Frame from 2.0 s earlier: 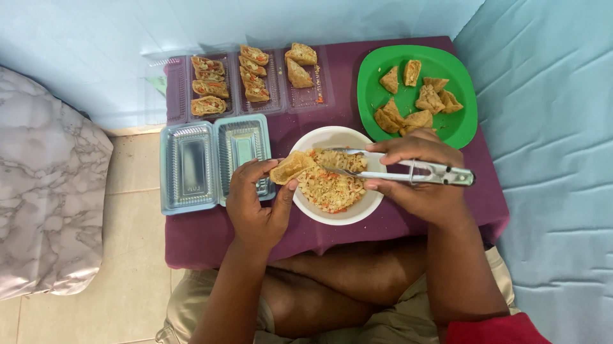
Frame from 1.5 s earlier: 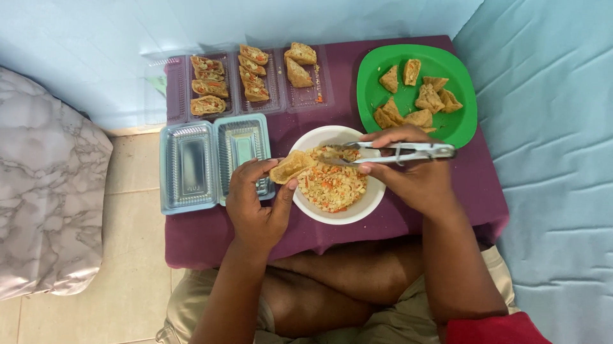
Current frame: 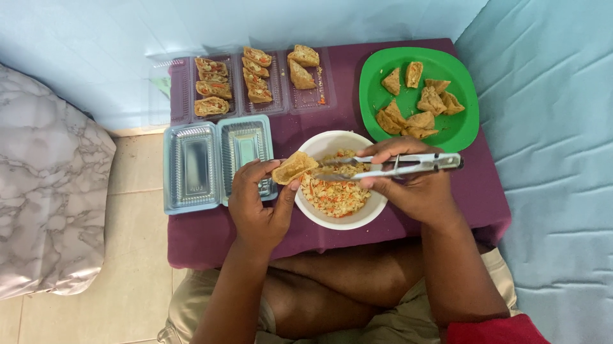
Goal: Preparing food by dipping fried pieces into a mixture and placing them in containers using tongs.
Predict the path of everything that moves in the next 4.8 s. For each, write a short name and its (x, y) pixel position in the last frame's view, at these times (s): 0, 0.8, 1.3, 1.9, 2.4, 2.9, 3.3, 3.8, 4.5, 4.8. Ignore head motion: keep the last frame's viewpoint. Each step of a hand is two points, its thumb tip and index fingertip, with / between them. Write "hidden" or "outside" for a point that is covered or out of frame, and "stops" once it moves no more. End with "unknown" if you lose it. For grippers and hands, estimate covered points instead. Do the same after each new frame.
metal tongs: (391, 166) (391, 162) (382, 174) (412, 170) (388, 178) (383, 194) (384, 187) (394, 173) (389, 182) (377, 192)
right hand: (355, 181)/(371, 163) (357, 171)/(375, 160) (353, 182)/(366, 173) (376, 178)/(391, 164) (359, 184)/(367, 176) (354, 207)/(362, 196) (354, 199)/(363, 191) (366, 180)/(375, 173) (358, 194)/(367, 186) (351, 207)/(354, 196)

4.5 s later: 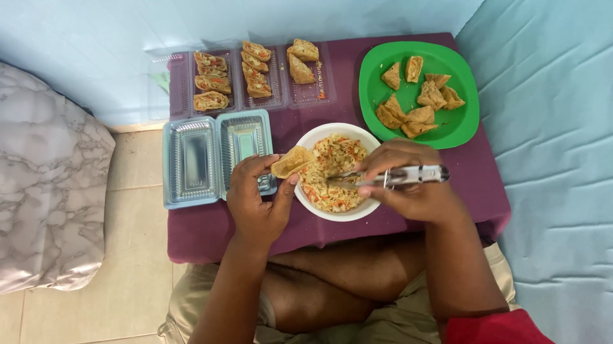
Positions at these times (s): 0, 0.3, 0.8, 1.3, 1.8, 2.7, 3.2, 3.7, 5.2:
metal tongs: (388, 178) (375, 187) (389, 181) (393, 170) (408, 178) (393, 172) (388, 167) (393, 165) (423, 159)
right hand: (356, 190)/(366, 181) (349, 202)/(353, 191) (362, 194)/(369, 187) (365, 175)/(373, 169) (377, 196)/(385, 181) (362, 182)/(371, 171) (363, 176)/(372, 165) (363, 174)/(375, 164) (396, 172)/(417, 155)

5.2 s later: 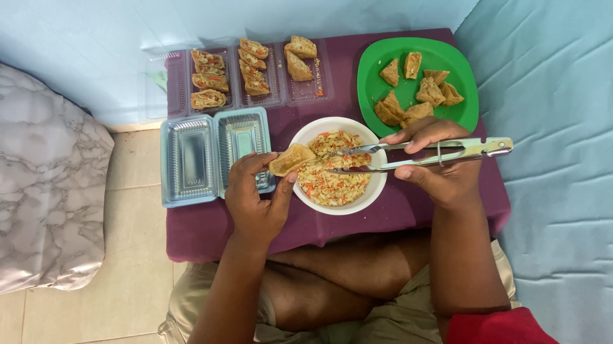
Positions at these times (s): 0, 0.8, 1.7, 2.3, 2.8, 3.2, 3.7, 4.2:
metal tongs: (420, 155) (405, 156) (405, 164) (388, 162) (377, 162) (407, 178) (391, 223) (384, 230)
hollow fried tofu piece: (291, 160) (292, 160) (292, 160) (289, 159) (296, 163) (285, 176) (271, 197) (269, 201)
left hand: (293, 172)/(273, 155) (295, 173)/(275, 156) (294, 172)/(275, 155) (292, 172)/(272, 156) (294, 174)/(277, 159) (290, 189)/(266, 176) (275, 210)/(250, 201) (275, 212)/(248, 204)
right hand: (393, 169)/(413, 151) (378, 168)/(393, 156) (376, 184)/(390, 160) (357, 178)/(373, 166) (348, 180)/(360, 160) (368, 191)/(390, 174) (352, 227)/(375, 219) (348, 233)/(365, 228)

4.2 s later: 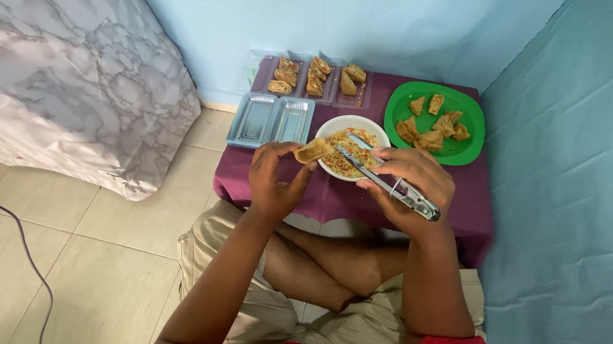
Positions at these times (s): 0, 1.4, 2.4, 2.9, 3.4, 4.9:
metal tongs: (389, 178) (403, 158) (398, 158) (408, 155) (393, 145) (424, 153)
hollow fried tofu piece: (312, 151) (328, 132) (330, 138) (328, 136) (331, 139) (334, 138)
left hand: (313, 163)/(298, 147) (328, 142)/(319, 126) (326, 144)/(318, 129) (327, 143)/(318, 130) (328, 147)/(320, 132) (330, 146)/(324, 130)
right hand: (363, 175)/(376, 172) (381, 172)/(396, 152) (380, 168)/(397, 155) (385, 151)/(403, 149) (375, 146)/(391, 144) (422, 155)/(440, 158)

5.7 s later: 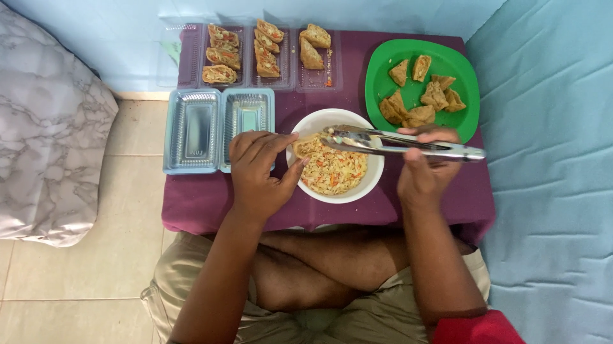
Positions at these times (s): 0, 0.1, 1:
metal tongs: (402, 144) (403, 143) (392, 156)
left hand: (303, 155)/(297, 133) (304, 154)/(298, 135) (317, 163)/(311, 136)
right hand: (408, 149)/(426, 143) (409, 144)/(426, 142) (374, 164)/(400, 155)

